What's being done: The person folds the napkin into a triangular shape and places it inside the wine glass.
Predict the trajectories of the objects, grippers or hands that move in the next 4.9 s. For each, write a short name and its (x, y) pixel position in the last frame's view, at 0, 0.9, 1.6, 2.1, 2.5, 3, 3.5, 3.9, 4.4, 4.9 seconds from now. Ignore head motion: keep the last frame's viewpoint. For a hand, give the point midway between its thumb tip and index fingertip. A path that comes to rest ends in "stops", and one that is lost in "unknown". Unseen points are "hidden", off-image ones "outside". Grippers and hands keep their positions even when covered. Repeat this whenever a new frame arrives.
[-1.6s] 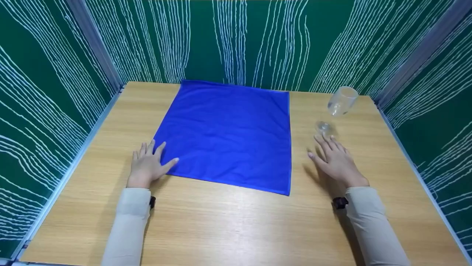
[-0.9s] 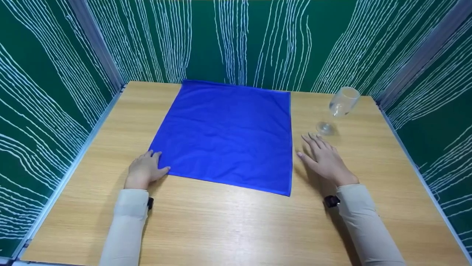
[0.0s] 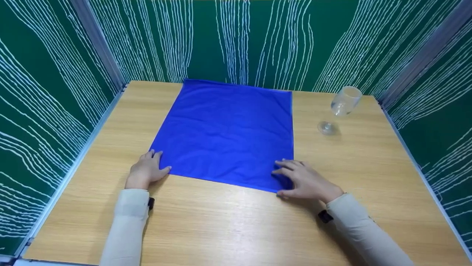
right hand: (285, 181) (289, 183) (296, 171) (294, 153) (290, 139) (277, 122) (265, 115) (258, 117) (254, 120) (252, 122)

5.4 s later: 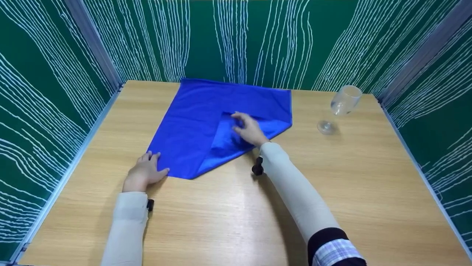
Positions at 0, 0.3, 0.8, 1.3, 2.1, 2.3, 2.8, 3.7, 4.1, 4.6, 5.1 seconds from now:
blue cloth napkin: (225, 127) (224, 127) (224, 127) (224, 127) (225, 128) (226, 129) (229, 129) (235, 130) (237, 130) stops
right hand: (242, 120) (244, 125) (269, 120) (278, 123) unknown

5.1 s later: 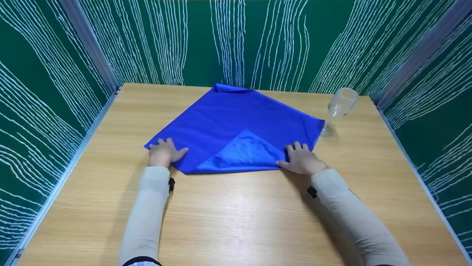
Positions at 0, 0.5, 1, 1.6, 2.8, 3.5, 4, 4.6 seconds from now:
blue cloth napkin: (237, 133) (238, 134) (239, 135) (241, 139) (242, 143) (242, 142) (242, 141) (242, 138)
right hand: (291, 153) (291, 155) (291, 161) (290, 168) (277, 160) (274, 157) (271, 145) (268, 126)

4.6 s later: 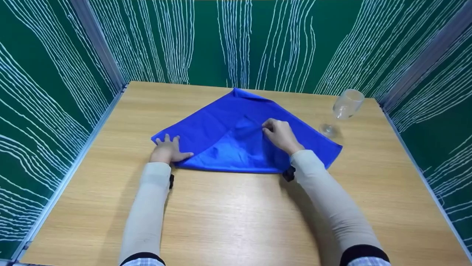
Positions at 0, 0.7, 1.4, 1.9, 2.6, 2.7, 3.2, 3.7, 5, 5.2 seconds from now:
blue cloth napkin: (246, 137) (245, 137) (247, 140) (248, 143) (251, 148) stops
right hand: (272, 126) (274, 130) (276, 137) (279, 141) (282, 147) (282, 148) (283, 148) (283, 149) (281, 138) (282, 127)

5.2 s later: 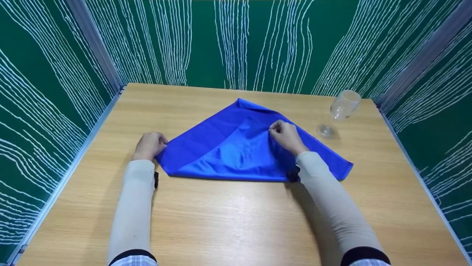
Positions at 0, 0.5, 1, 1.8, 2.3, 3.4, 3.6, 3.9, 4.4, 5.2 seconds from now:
blue cloth napkin: (249, 147) (249, 146) (249, 146) (249, 145) (251, 149) (254, 158) stops
left hand: (175, 143) (175, 144) (175, 144) (175, 144) (176, 147) (177, 153) stops
right hand: (279, 128) (280, 126) (282, 129) (280, 131) (283, 136) (286, 141) (284, 135) (281, 129) (278, 127) (282, 126)

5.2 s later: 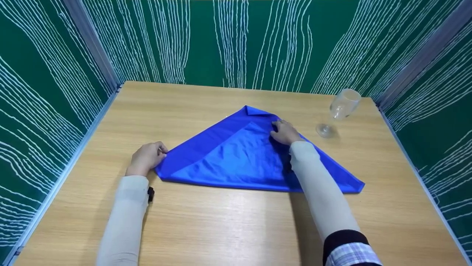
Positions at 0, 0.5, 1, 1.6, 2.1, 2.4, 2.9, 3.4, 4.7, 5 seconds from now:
left hand: (175, 153) (175, 153) (175, 153) (175, 153) (176, 154) (176, 156) (177, 160) (186, 161) (203, 166) (202, 166)
right hand: (282, 125) (280, 133) (284, 132) (282, 126) (283, 129) (283, 130) (284, 133) (283, 135) (277, 129) (276, 126)

